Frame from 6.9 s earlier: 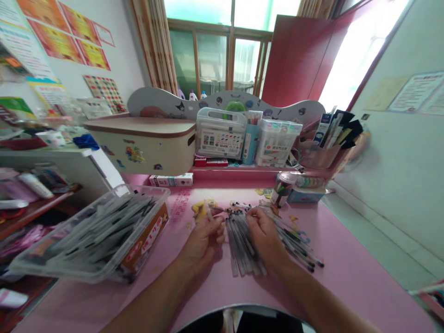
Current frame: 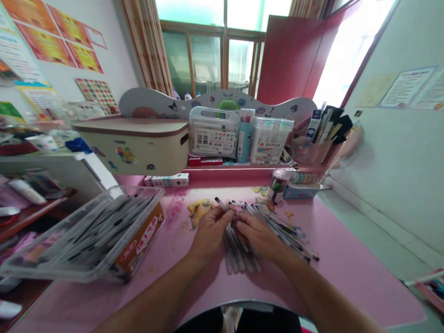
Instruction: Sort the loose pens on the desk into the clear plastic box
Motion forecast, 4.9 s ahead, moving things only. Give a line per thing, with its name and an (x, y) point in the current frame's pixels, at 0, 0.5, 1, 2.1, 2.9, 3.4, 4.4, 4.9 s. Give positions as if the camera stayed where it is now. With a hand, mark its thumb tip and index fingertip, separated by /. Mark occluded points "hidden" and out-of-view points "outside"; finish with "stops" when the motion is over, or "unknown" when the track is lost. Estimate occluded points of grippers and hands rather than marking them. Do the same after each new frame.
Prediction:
clear gel pen with black tip: (226, 210) (222, 209) (223, 209) (220, 212) (217, 211) (216, 210) (198, 202) (224, 228)
left hand: (236, 211)/(238, 213) (231, 211)/(232, 211) (229, 210)/(229, 210) (231, 209)/(235, 210) (226, 206)/(228, 209) (225, 206)/(227, 209) (208, 202)/(208, 200) (231, 217)/(234, 217)

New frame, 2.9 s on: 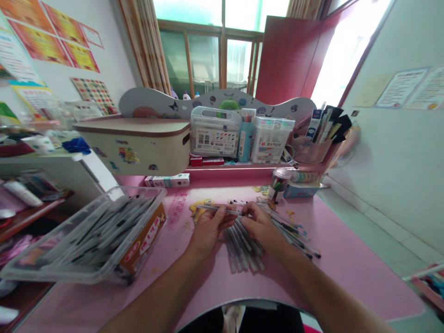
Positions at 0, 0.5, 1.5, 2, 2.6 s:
clear gel pen with black tip: (219, 210) (218, 210) (201, 202) (226, 227) (228, 232)
left hand: (229, 205)/(231, 208) (227, 205)/(229, 209) (210, 202)/(210, 200) (233, 217)/(237, 216) (231, 218)/(235, 216)
right hand: (240, 214)/(242, 216) (240, 213)/(242, 220) (251, 207)/(248, 215) (249, 222)/(242, 215) (239, 225)/(233, 220)

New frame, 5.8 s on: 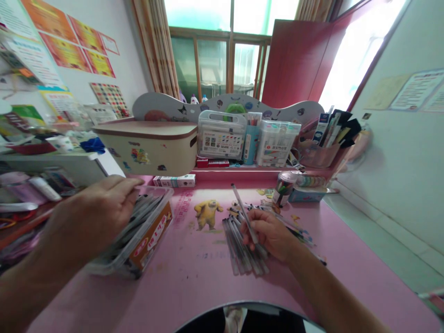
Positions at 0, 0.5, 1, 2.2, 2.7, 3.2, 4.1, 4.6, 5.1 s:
clear gel pen with black tip: (245, 215) (236, 214) (229, 214) (225, 213) (214, 236) (224, 214) stops
right hand: (249, 228)/(249, 225) (245, 232)/(239, 228) (239, 224)/(238, 232) (239, 220)/(234, 226) (243, 214)/(249, 229) (245, 211)/(250, 222) (242, 217)/(246, 224) (244, 216)/(244, 217) (244, 213)/(243, 225)

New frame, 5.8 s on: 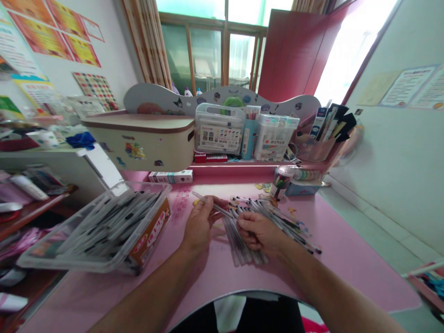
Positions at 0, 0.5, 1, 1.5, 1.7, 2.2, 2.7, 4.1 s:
clear gel pen with black tip: (214, 205) (218, 210) (224, 223) (228, 229) (229, 230) (219, 215) (240, 217) hidden
left hand: (213, 197)/(218, 202) (224, 210)/(225, 203) (230, 213)/(229, 210) (233, 216)/(236, 213) (234, 216)/(238, 213) (224, 209)/(227, 204) (253, 234)/(254, 231) (140, 191)/(146, 190)
right hand: (238, 223)/(243, 226) (239, 231)/(246, 231) (246, 216)/(243, 214) (242, 218)/(234, 215) (240, 221)/(229, 218) (251, 209)/(246, 211) (246, 226)/(247, 227) (243, 220)/(244, 215)

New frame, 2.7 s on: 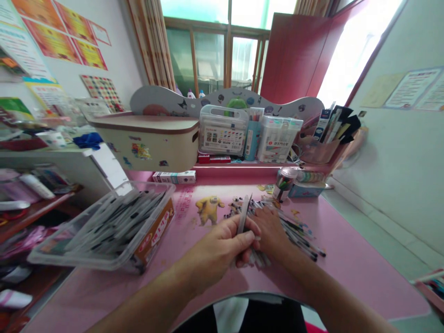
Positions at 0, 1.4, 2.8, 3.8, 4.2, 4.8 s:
clear gel pen with black tip: hidden (240, 207) (225, 207) (222, 212) stops
left hand: (257, 234)/(258, 232) (144, 190)/(150, 189) (233, 208)/(233, 214) (232, 210)/(236, 209) stops
right hand: (248, 227)/(250, 228) (246, 221)/(247, 216) (236, 224)/(228, 223) (245, 209)/(250, 220) (246, 209)/(247, 224) (247, 208)/(248, 218)

